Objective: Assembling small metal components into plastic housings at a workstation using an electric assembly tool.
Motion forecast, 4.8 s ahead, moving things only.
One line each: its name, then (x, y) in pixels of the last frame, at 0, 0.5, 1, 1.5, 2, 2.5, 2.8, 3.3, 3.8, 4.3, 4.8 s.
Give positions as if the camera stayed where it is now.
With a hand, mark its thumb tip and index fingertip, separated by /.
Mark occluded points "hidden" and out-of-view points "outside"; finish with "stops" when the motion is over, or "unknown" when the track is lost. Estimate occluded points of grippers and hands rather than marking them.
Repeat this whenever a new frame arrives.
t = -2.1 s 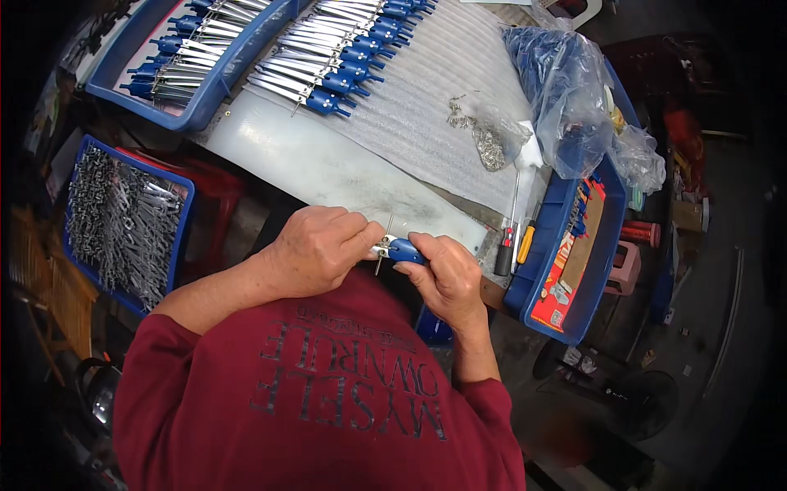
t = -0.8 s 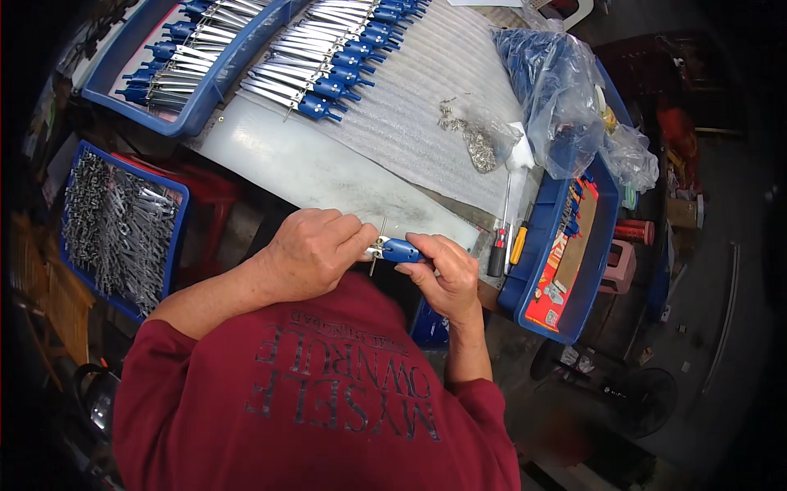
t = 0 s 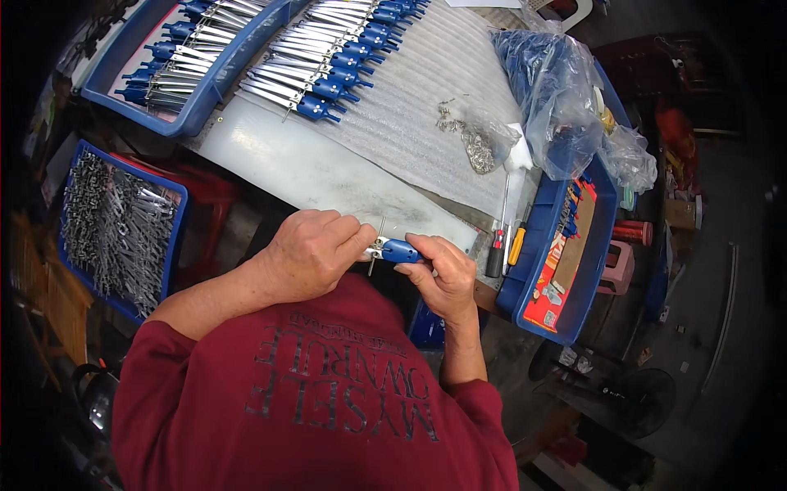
metal rod assembly with blue plastic housing: (389, 249) (388, 250) (390, 248) (388, 246) (388, 230) (380, 213) stops
left hand: (357, 256)/(369, 234) (356, 254)/(369, 234) (357, 253)/(371, 233) (355, 250)/(369, 231) (357, 235)/(366, 218) (356, 217)/(357, 206) stops
right hand: (396, 268)/(411, 240) (398, 267)/(411, 239) (400, 267)/(414, 239) (397, 266)/(411, 234) (437, 238)/(448, 208) (474, 160)/(475, 154) (465, 140)/(467, 142) (465, 137)/(468, 140) (435, 161)/(434, 159) (436, 170)/(436, 170) (414, 212)/(418, 211)

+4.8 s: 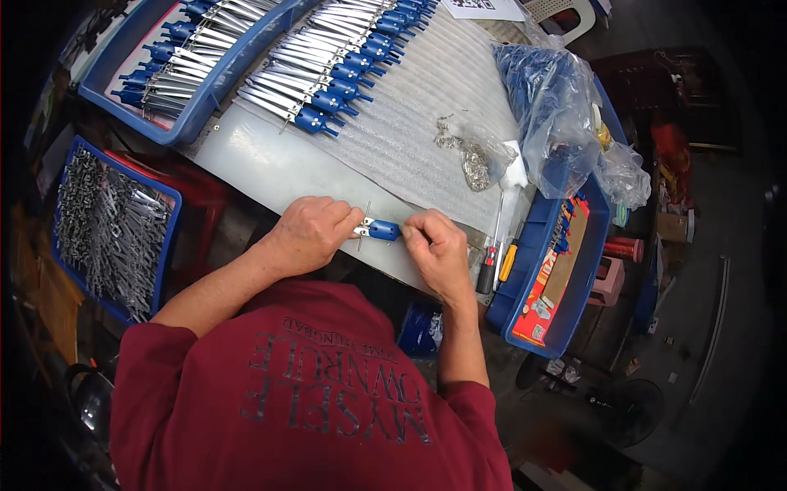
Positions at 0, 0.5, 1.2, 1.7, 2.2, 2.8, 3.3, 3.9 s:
right hand: (408, 229)/(412, 228) (401, 234)/(402, 233) (395, 233)/(402, 233) (394, 230)/(401, 233) (410, 219)/(419, 222) (453, 155)/(454, 150) (455, 155)/(457, 151) (447, 151)/(449, 148)

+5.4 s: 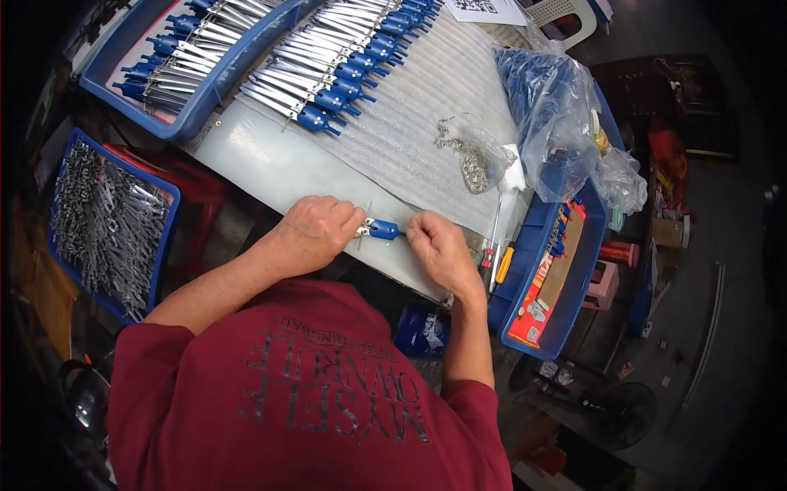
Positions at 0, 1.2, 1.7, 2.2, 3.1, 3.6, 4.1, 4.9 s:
metal rod assembly with blue plastic housing: (376, 228) (375, 228) (375, 229) (376, 228) (377, 229) (380, 236) (383, 241) (385, 243)
right hand: (410, 228)/(418, 232) (395, 237)/(403, 237) (395, 239)/(400, 238) (396, 235)/(403, 239) (401, 230)/(407, 225) (398, 237)/(388, 235) (403, 242)/(390, 237) (401, 243)/(394, 233)

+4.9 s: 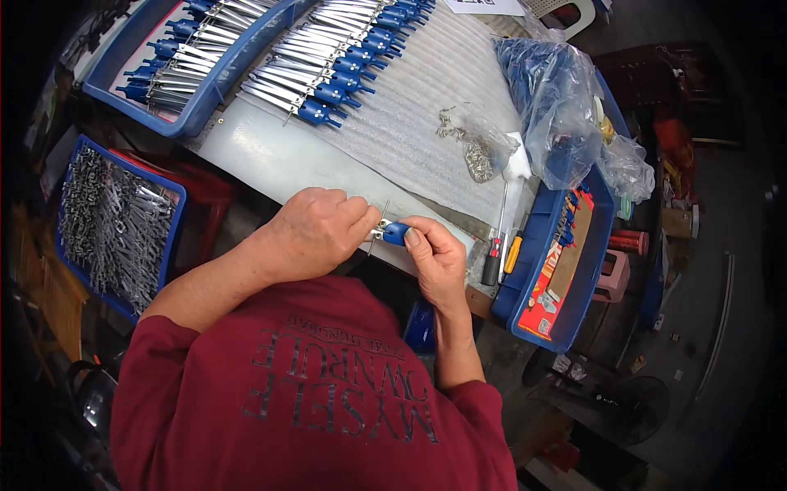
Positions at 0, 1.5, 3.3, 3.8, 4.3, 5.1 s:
right hand: (405, 232)/(398, 222) (406, 236)/(398, 239) (428, 227)/(401, 236) (403, 237)/(396, 241) (398, 245)/(394, 246) (398, 243)/(396, 251)

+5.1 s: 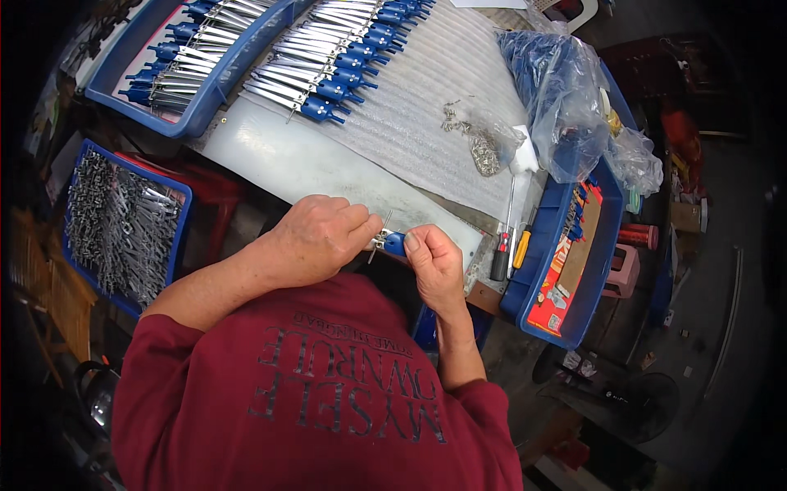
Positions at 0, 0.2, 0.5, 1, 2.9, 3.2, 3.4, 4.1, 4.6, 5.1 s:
right hand: (405, 238)/(403, 247) (408, 236)/(402, 245) (414, 235)/(402, 242) (411, 236)/(399, 243) (417, 245)/(408, 242) (409, 244)/(404, 243) (403, 245)/(401, 245) (405, 239)/(397, 248) (425, 232)/(402, 238) (404, 239)/(399, 246)

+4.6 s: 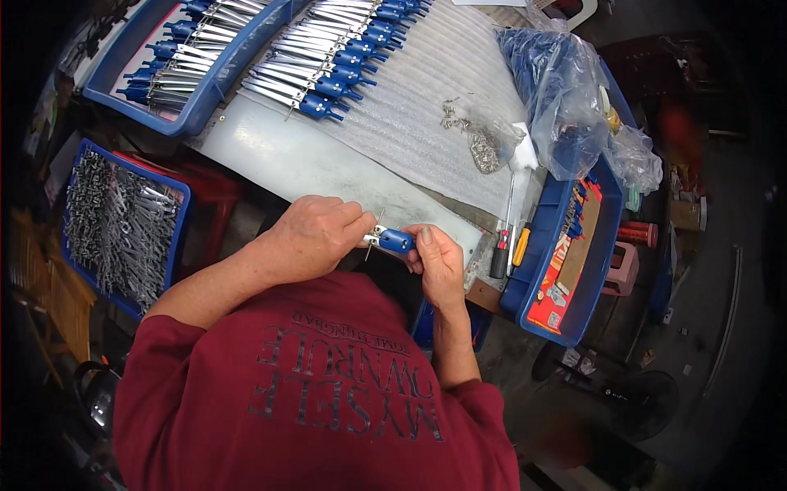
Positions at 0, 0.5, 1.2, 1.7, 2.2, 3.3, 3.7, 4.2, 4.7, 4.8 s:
metal rod assembly with blue plastic housing: (386, 239) (383, 241) (384, 236) (385, 238) (385, 240) (364, 184) (373, 186) stops
left hand: (356, 245)/(367, 226) (356, 247)/(365, 227) (355, 242)/(361, 225) (356, 241)/(360, 228) (358, 241)/(360, 228) (339, 196)/(338, 181) (348, 196)/(347, 182) (350, 202)/(353, 187) stops
right hand: (424, 230)/(401, 235) (404, 236)/(399, 244) (418, 232)/(401, 235) (400, 242)/(402, 240) (402, 243)/(404, 244) (426, 232)/(422, 230) stops

